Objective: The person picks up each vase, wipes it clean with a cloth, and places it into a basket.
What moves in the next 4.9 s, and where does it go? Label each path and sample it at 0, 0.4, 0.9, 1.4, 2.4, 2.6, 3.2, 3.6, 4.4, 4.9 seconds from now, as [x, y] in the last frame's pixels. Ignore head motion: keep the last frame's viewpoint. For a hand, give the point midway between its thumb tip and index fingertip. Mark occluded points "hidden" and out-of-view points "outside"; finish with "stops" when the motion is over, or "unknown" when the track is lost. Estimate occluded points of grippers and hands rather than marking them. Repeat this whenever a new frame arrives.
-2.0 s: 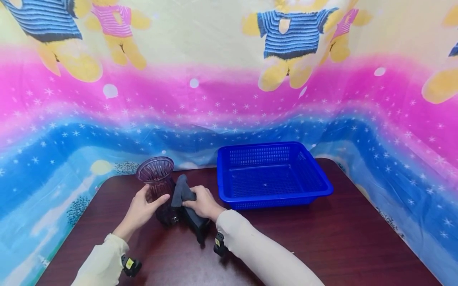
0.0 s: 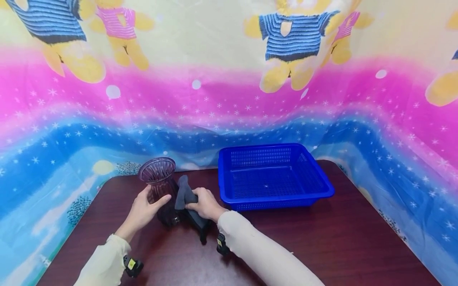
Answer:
dark gray cloth: [190, 205] [192, 209] [193, 211] [193, 212] [188, 202] [186, 198] [184, 194] [184, 195] [191, 209] [193, 212]
right hand: [187, 203] [189, 208] [190, 211] [190, 210] [184, 199] [183, 196] [180, 190] [181, 194] [188, 207] [190, 211]

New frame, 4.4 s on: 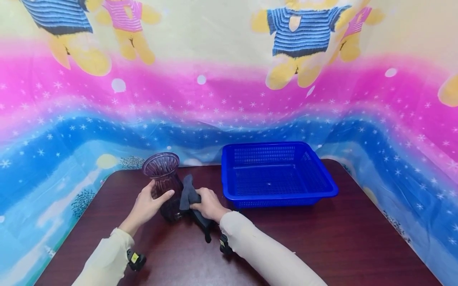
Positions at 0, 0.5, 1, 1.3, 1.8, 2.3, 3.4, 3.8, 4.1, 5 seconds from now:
dark gray cloth: [194, 205] [196, 208] [195, 207] [195, 207] [194, 205] [190, 198] [187, 190] [189, 195] [191, 199] [195, 206]
right hand: [191, 202] [193, 207] [193, 207] [193, 207] [191, 203] [187, 194] [184, 188] [186, 194] [188, 198] [192, 205]

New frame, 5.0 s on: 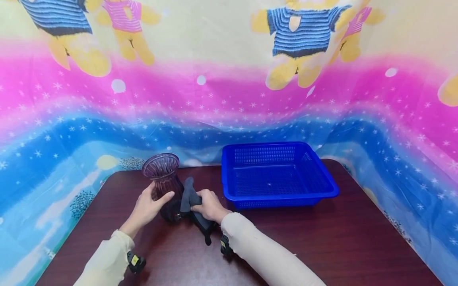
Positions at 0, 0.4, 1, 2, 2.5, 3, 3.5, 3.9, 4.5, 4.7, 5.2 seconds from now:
dark gray cloth: [195, 207] [196, 209] [196, 209] [196, 209] [196, 209] [198, 210] [200, 212] [202, 213] [204, 216] [205, 218] [210, 221]
right hand: [192, 205] [193, 207] [193, 208] [194, 207] [194, 207] [196, 208] [197, 210] [199, 212] [201, 218] [202, 221] [207, 225]

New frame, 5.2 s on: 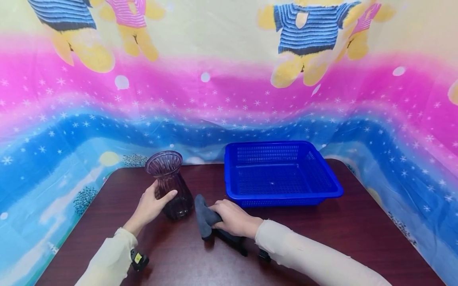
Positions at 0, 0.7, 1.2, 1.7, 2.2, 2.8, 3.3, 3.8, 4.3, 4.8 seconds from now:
dark gray cloth: [213, 220] [221, 224] [227, 226] [236, 227] [244, 229] [253, 233] [260, 238] stops
right hand: [209, 224] [218, 226] [224, 229] [233, 230] [242, 230] [250, 234] [252, 237] [253, 237] [252, 224] [260, 210]

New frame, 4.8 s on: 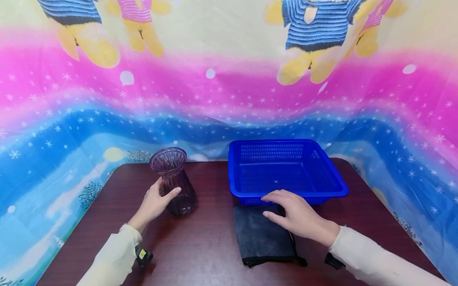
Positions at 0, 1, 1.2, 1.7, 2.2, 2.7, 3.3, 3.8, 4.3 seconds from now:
purple ribbed glass vase: [175, 180] [175, 180] [175, 180] [175, 180] [176, 180] [180, 175] [185, 162] [194, 154] [206, 149]
left hand: [175, 182] [175, 181] [174, 181] [175, 181] [181, 185] [185, 179] [189, 168] [198, 159] [208, 154]
right hand: [265, 208] [289, 194] [292, 195] stops

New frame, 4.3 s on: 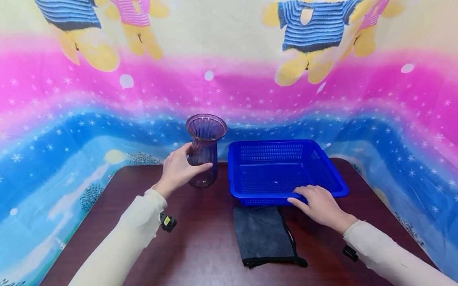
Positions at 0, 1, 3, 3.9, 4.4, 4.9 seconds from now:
purple ribbed glass vase: [205, 150] [229, 142] [278, 155] [279, 164] [279, 167] [276, 173]
left hand: [207, 155] [228, 146] [273, 160] [275, 169] [276, 172] [276, 177]

